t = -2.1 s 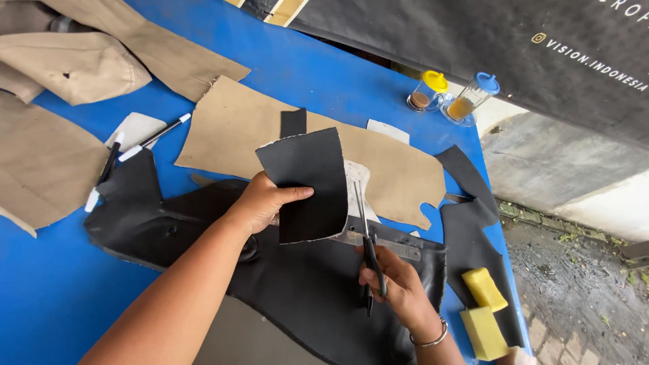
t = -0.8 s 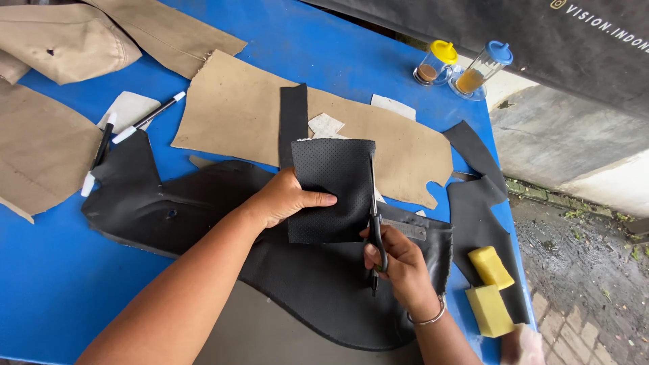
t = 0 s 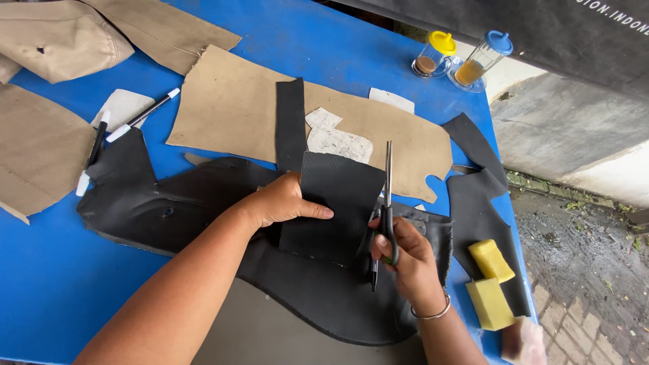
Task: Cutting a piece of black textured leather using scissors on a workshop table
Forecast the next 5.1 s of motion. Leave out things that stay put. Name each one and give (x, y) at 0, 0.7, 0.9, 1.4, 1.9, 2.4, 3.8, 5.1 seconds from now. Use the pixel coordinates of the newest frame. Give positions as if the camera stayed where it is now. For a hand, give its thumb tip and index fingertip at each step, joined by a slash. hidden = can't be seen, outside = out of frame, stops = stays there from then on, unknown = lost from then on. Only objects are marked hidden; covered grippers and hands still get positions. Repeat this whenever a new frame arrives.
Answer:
black textured leather piece: (333, 208) (316, 226) (319, 231) (319, 243) (321, 264) (402, 188) (327, 171) (329, 206)
black-handled scissors: (387, 210) (374, 232) (376, 236) (377, 246) (390, 215) (445, 213) (371, 223) (393, 212)
left hand: (331, 215)/(338, 188) (321, 202)/(323, 201) (325, 209)/(299, 207) (330, 221)/(325, 221) (342, 245)/(351, 234) (356, 252)/(403, 202) (323, 178)/(315, 148) (327, 187)/(333, 184)
right hand: (379, 238)/(371, 228) (381, 261)/(367, 244) (378, 261)/(365, 247) (375, 262)/(365, 252) (372, 255)/(367, 221) (402, 221)/(414, 215) (361, 249)/(356, 239) (391, 246)/(378, 227)

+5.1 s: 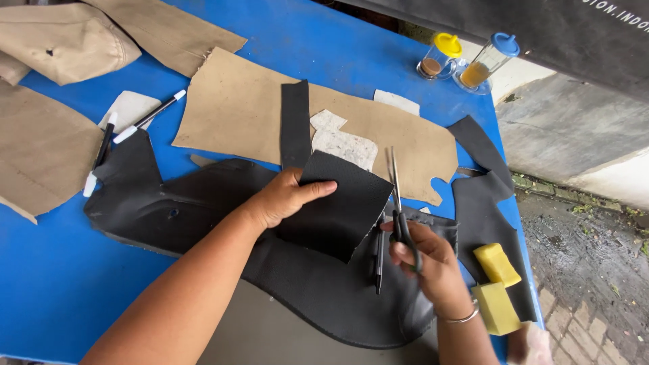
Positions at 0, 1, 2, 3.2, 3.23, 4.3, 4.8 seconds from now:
black textured leather piece: (335, 206) (317, 234) (317, 242) (360, 195) (362, 195) (340, 170) (329, 172)
black-handled scissors: (399, 213) (380, 239) (373, 232) (437, 207) (437, 207) (407, 216) (378, 221)
left hand: (333, 187)/(339, 184) (331, 212)/(330, 212) (335, 222)/(337, 214) (327, 197)/(361, 197) (327, 214)/(363, 202) (334, 178)/(336, 159) (321, 170)/(323, 156)
right hand: (397, 247)/(384, 227) (393, 254)/(374, 250) (376, 262)/(372, 242) (398, 230)/(409, 212) (399, 230)/(410, 212) (375, 246)/(385, 233) (377, 252)/(364, 239)

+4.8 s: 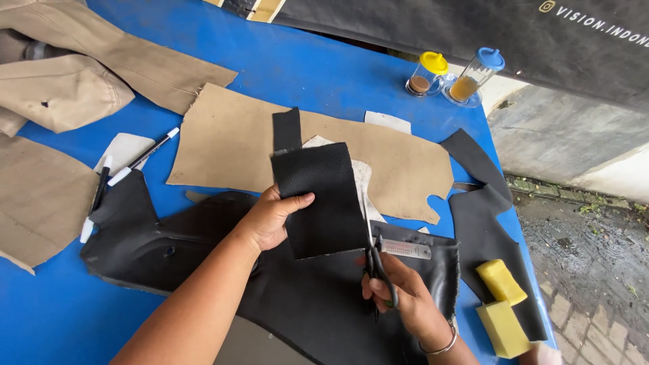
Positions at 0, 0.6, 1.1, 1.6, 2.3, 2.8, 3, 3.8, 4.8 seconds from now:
black textured leather piece: (320, 200) (325, 206) (333, 217) (334, 225) (331, 242) (336, 251) (337, 256) (334, 309) (324, 207)
black-handled scissors: (371, 247) (374, 245) (377, 241) (384, 240) (387, 252) (388, 257) (397, 240) (393, 241) (386, 237)
left hand: (312, 198)/(314, 184) (322, 214)/(326, 194) (326, 224)/(333, 203) (326, 233)/(334, 213) (329, 223)/(335, 232) (336, 236)/(336, 243) (336, 238)/(343, 241) (349, 252)/(357, 265) (320, 201)/(320, 182)
right hand: (371, 281)/(358, 266) (367, 276)/(363, 270) (368, 275)/(371, 276) (377, 274)/(372, 263) (397, 288)/(382, 264) (393, 286)/(381, 262) (395, 273)/(389, 256) (370, 277)/(376, 252) (379, 266)/(372, 250)

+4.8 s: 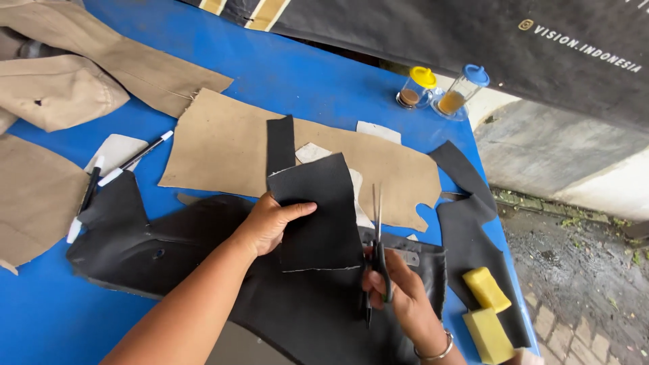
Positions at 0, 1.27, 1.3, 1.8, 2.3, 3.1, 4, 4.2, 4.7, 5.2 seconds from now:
black textured leather piece: (317, 213) (319, 210) (320, 211) (322, 217) (326, 225) (324, 227) (317, 270) (319, 274) (350, 228) (333, 217)
black-handled scissors: (377, 243) (363, 247) (363, 248) (365, 247) (369, 247) (390, 237) (381, 271) (384, 243) (417, 231) (384, 241)
left hand: (313, 208)/(314, 188) (320, 218)/(321, 196) (320, 218)/(321, 195) (322, 224)/(325, 199) (324, 232)/(329, 209) (317, 209)/(327, 210) (327, 247)/(332, 246) (329, 252)/(335, 249) (326, 225)/(352, 230) (323, 218)/(331, 210)
right hand: (370, 272)/(363, 256) (356, 278)/(354, 268) (357, 278)/(354, 268) (358, 277)/(355, 267) (360, 276)/(358, 266) (386, 268)/(375, 250) (380, 292)/(370, 277) (386, 276)/(374, 261) (384, 255)/(393, 246) (354, 271)/(364, 264)

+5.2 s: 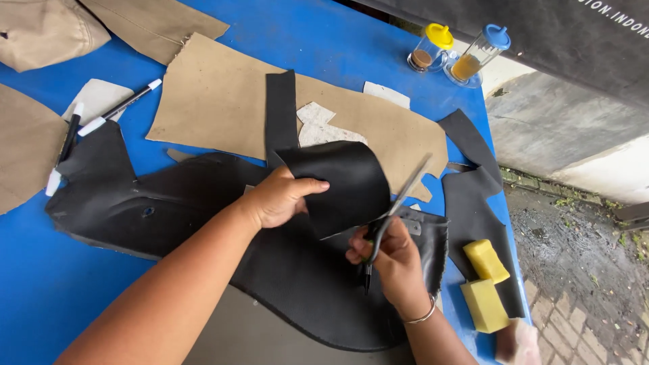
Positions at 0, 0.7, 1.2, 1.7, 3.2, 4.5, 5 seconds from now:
black textured leather piece: (337, 187) (321, 173) (317, 164) (310, 155) (321, 171) (328, 188) (329, 192)
black-handled scissors: (389, 214) (367, 223) (362, 223) (359, 226) (366, 221) (372, 220) (373, 221)
left hand: (327, 187)/(335, 179) (317, 176)/(317, 153) (314, 172)/(309, 144) (310, 162)/(301, 132) (320, 181)/(317, 150) (327, 198)/(329, 163) (328, 201)/(331, 167)
right hand: (356, 243)/(367, 237) (364, 255)/(352, 242) (357, 253)/(348, 243) (357, 258)/(348, 250) (359, 253)/(353, 248) (360, 252)/(364, 255) (361, 251)/(366, 254)

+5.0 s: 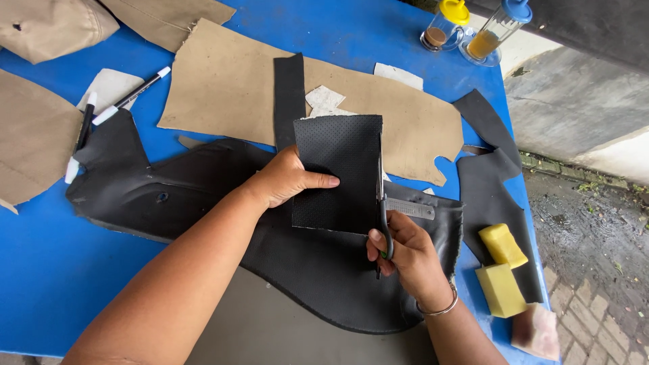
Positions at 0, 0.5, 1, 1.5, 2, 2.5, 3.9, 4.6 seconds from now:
black textured leather piece: (338, 174) (337, 176) (338, 181) (340, 186) (332, 188) (324, 222) (328, 245) (333, 143)
black-handled scissors: (382, 203) (381, 202) (382, 201) (386, 200) (407, 192) (393, 225) (399, 200) (402, 190)
left hand: (337, 183)/(339, 149) (337, 185)/(340, 152) (336, 189)/(340, 156) (337, 193)/(342, 168) (333, 168)/(337, 160) (342, 204)/(344, 194) (362, 218)/(363, 214) (330, 161)/(334, 143)
right hand: (371, 232)/(375, 236) (370, 233)/(375, 236) (373, 229)/(373, 232) (375, 228)/(373, 224) (404, 225)/(393, 212) (401, 255)/(387, 236) (376, 236)/(387, 209) (383, 222)/(380, 200)

